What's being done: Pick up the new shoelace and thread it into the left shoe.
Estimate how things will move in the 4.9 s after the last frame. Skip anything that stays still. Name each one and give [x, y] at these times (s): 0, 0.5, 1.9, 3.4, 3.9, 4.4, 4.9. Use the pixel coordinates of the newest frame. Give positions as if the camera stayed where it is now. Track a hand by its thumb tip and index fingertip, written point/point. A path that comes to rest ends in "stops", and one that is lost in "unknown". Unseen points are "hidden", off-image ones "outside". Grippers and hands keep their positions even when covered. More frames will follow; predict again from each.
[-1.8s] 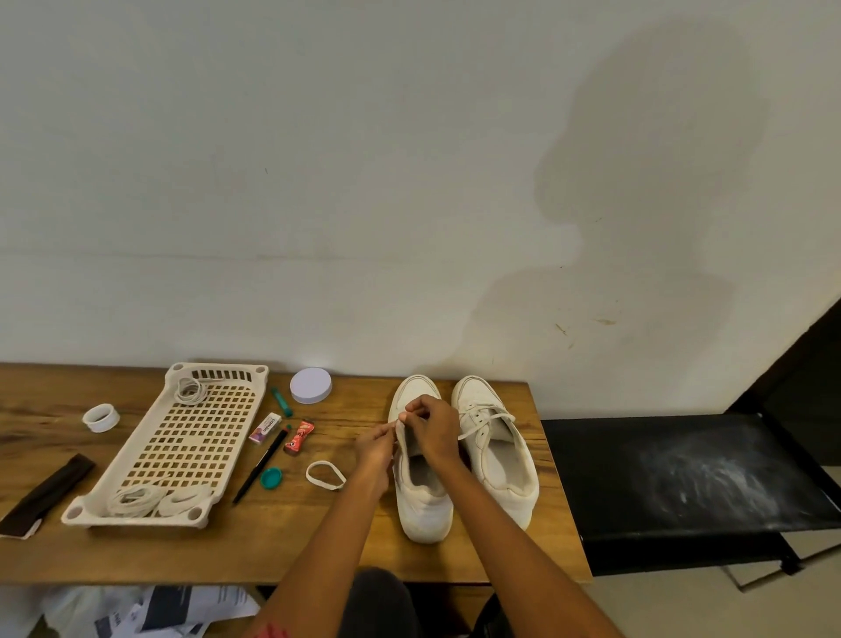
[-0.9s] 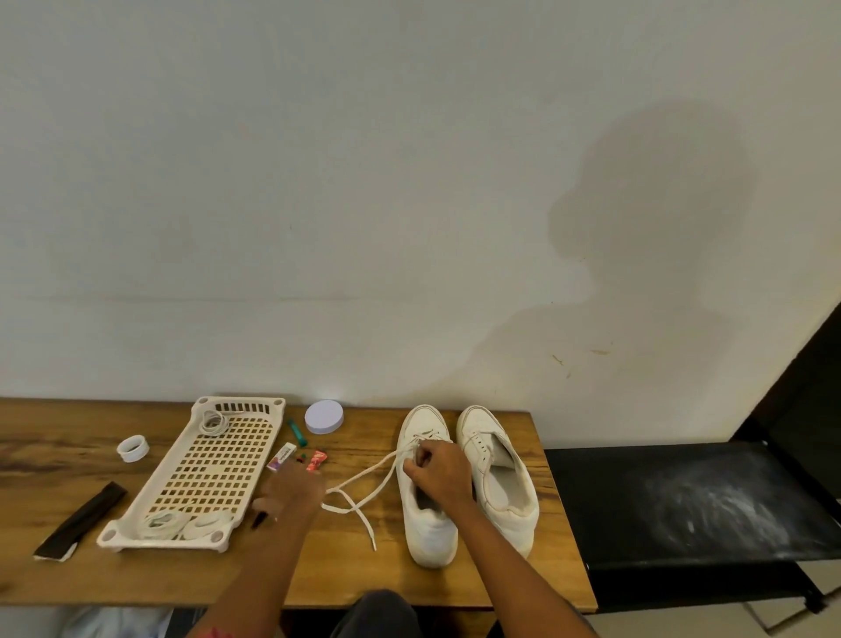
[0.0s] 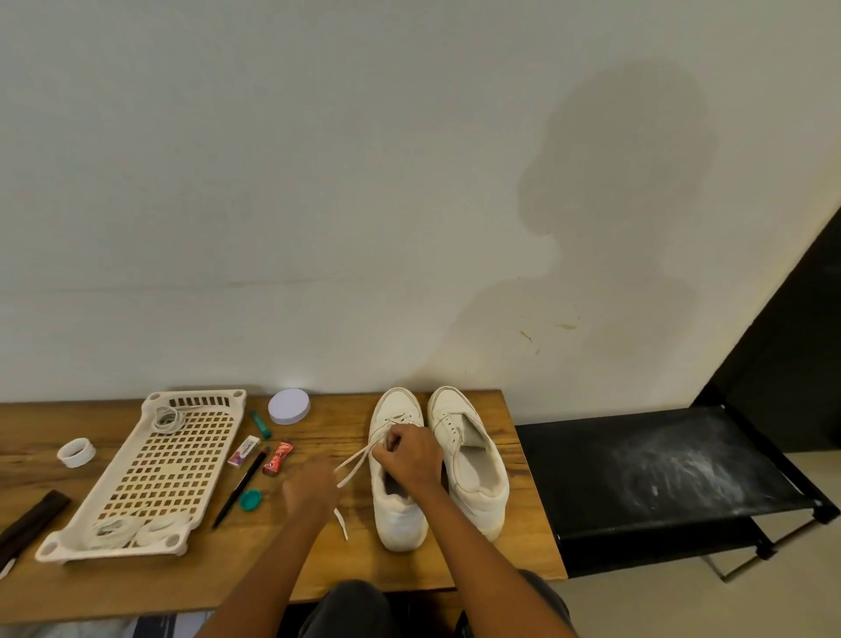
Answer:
white shoelace: [355, 460] [360, 470] [272, 500] [352, 480] [358, 472] [360, 468] [411, 427]
left hand: [331, 476]/[328, 465] [353, 463]/[343, 472] [282, 429]/[292, 408] [394, 426]/[391, 422] [401, 433]/[405, 440] [403, 425]/[405, 431] [409, 420]/[412, 432]
right hand: [375, 440]/[385, 448] [376, 443]/[385, 450] [269, 457]/[270, 428] [409, 432]/[414, 433] [429, 431]/[422, 435] [427, 429]/[422, 431] [413, 421]/[413, 425]

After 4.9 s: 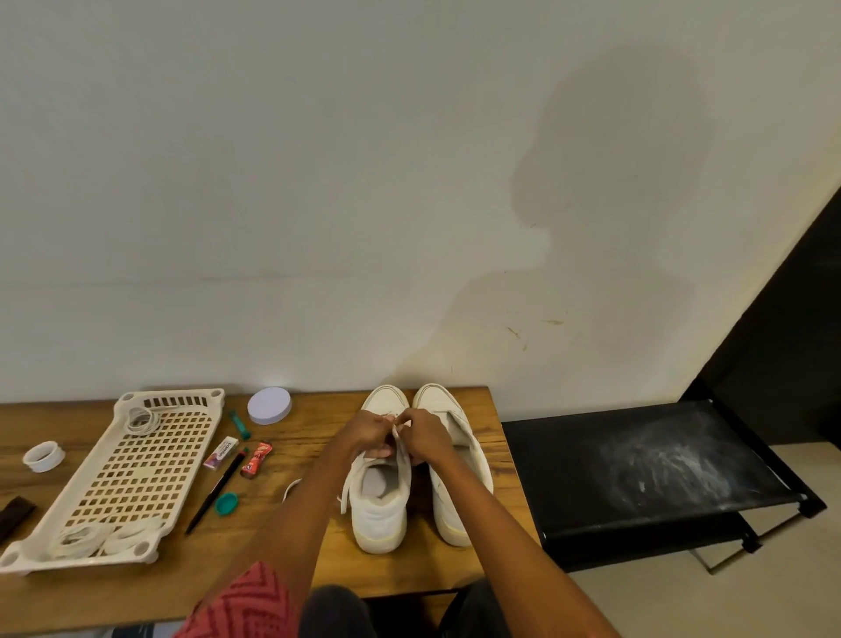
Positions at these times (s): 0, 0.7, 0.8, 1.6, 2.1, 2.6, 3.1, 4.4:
white shoelace: [393, 426] [446, 400] [443, 417] [428, 417] [391, 427] [391, 432] [391, 427] [366, 435]
left hand: [391, 420]/[395, 432] [392, 420]/[393, 434] [392, 421]/[391, 433] [387, 435]/[384, 448] [391, 450]/[376, 454] [362, 429]/[354, 443] [368, 440]/[363, 437] [347, 433]/[358, 439]
right hand: [395, 421]/[395, 424] [533, 356]/[525, 345] [482, 358]/[477, 358] [488, 391]/[485, 396] [409, 417]/[410, 410] [416, 424]/[415, 418] [416, 386]/[414, 406] [369, 430]/[371, 418]

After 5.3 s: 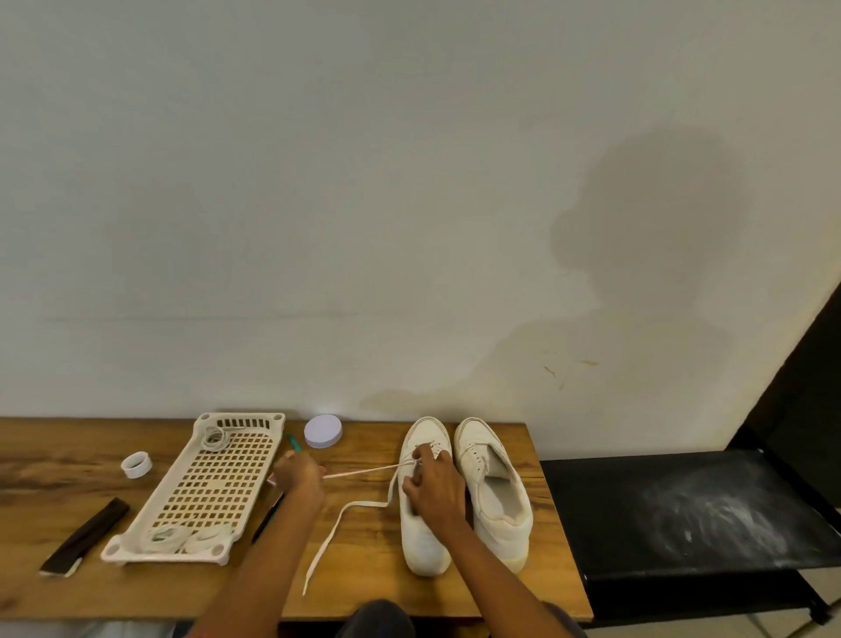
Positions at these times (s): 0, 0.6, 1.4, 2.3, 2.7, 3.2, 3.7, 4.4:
white shoelace: [374, 470] [388, 498] [392, 492] [389, 475] [408, 460] [393, 443] [375, 489] [428, 455]
left hand: [300, 461]/[310, 456] [399, 463]/[398, 450] [372, 500]/[376, 502] [419, 490]/[400, 483] unknown
right hand: [406, 468]/[415, 446] [399, 467]/[416, 440] [408, 472]/[427, 440] [392, 460]/[393, 451] [389, 414]/[389, 389] [432, 433]/[429, 417] [430, 459]/[434, 456] [443, 455]/[441, 459]

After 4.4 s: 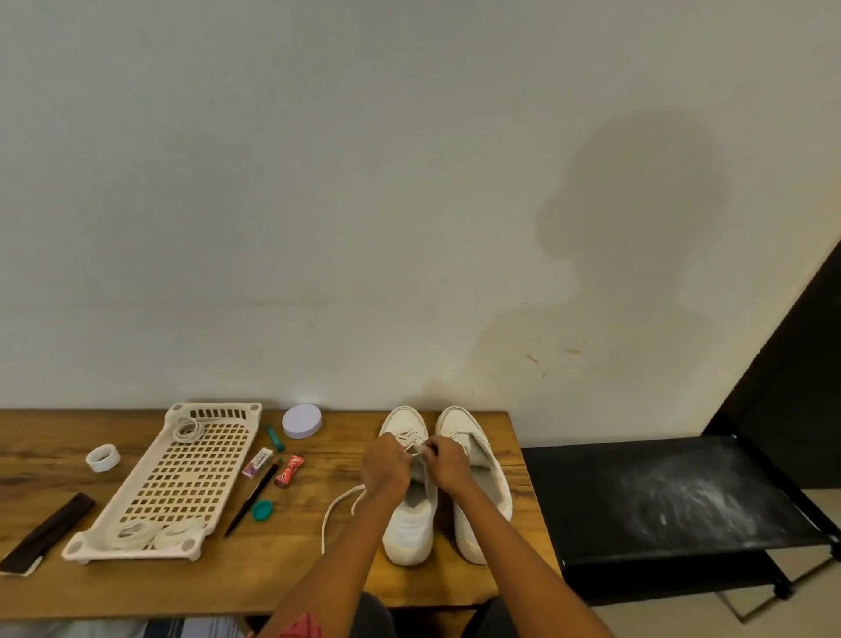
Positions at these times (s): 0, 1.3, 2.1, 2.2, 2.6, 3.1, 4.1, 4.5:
white shoelace: [409, 445] [414, 446] [417, 441] [417, 440] [446, 425] [436, 442] [424, 444] [410, 440]
left hand: [405, 446]/[398, 445] [409, 447]/[409, 443] [409, 442]/[410, 447] [411, 442]/[410, 447] [415, 438]/[413, 445] [427, 445]/[410, 445] [406, 468]/[388, 455] [393, 455]/[382, 452]
right hand: [424, 444]/[422, 448] [424, 443]/[424, 446] [426, 445]/[424, 447] [424, 446]/[424, 447] [503, 387]/[494, 383] [458, 423]/[455, 419] [452, 422]/[446, 409] [443, 443]/[440, 442]

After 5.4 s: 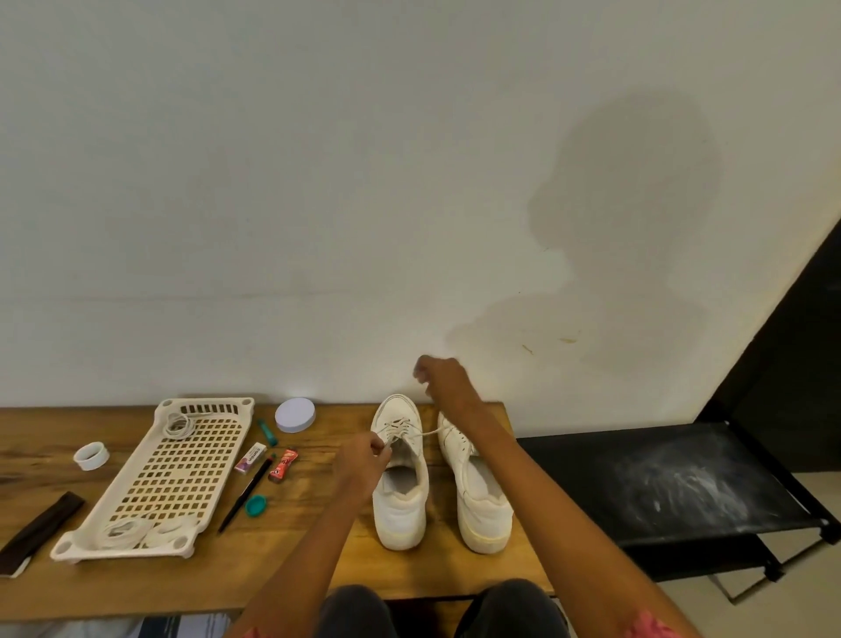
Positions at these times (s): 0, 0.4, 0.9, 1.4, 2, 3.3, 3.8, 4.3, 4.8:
white shoelace: [411, 433] [385, 442] [381, 448] [373, 451] [327, 462] [381, 454] [338, 496] [346, 495] [342, 430]
left hand: [389, 446]/[384, 447] [372, 450]/[377, 450] [374, 449]/[376, 448] [360, 448]/[369, 448] [191, 463]/[187, 463] [368, 467]/[369, 463] [365, 472]/[370, 469] [367, 464]/[366, 467] [254, 399]/[255, 384]
right hand: [435, 378]/[421, 370] [396, 442]/[392, 443] [387, 444]/[388, 442] [377, 443]/[390, 438] [370, 470]/[393, 452] [404, 441]/[414, 433] stops

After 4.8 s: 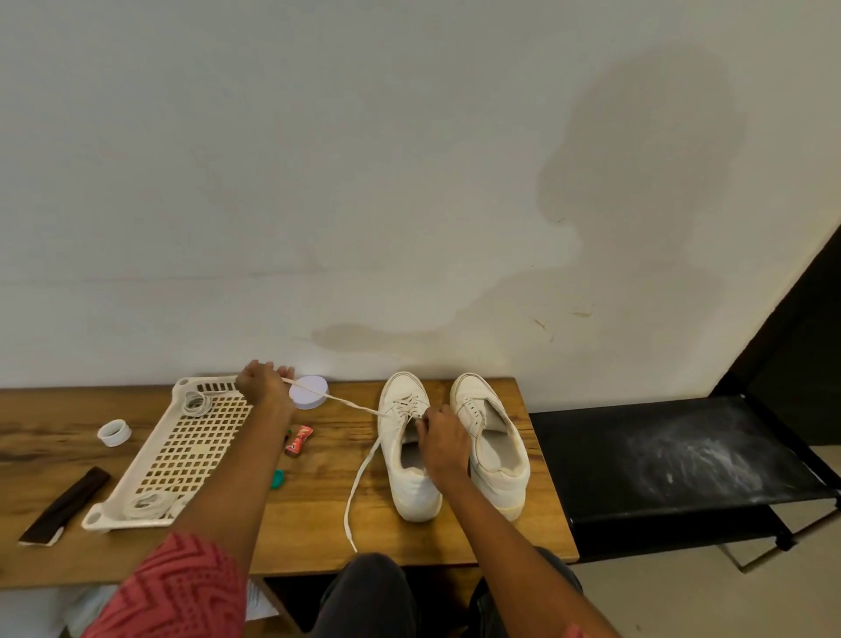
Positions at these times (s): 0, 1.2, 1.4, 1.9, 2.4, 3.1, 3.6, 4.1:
white shoelace: [355, 405] [409, 411] [416, 410] [418, 412] [418, 413] [420, 406] [443, 406] [434, 411]
left hand: [268, 375]/[268, 361] [412, 422]/[414, 423] [417, 415]/[421, 419] [411, 417]/[417, 418] [409, 420]/[418, 427] [415, 419]/[413, 407] [434, 423]/[393, 394] [429, 425]/[391, 402]
right hand: [421, 414]/[428, 413] [426, 413]/[427, 416] [428, 414]/[428, 416] [436, 419]/[427, 418] [427, 425]/[424, 418] [444, 400]/[440, 401] [469, 347]/[469, 349] [475, 388]/[479, 386]

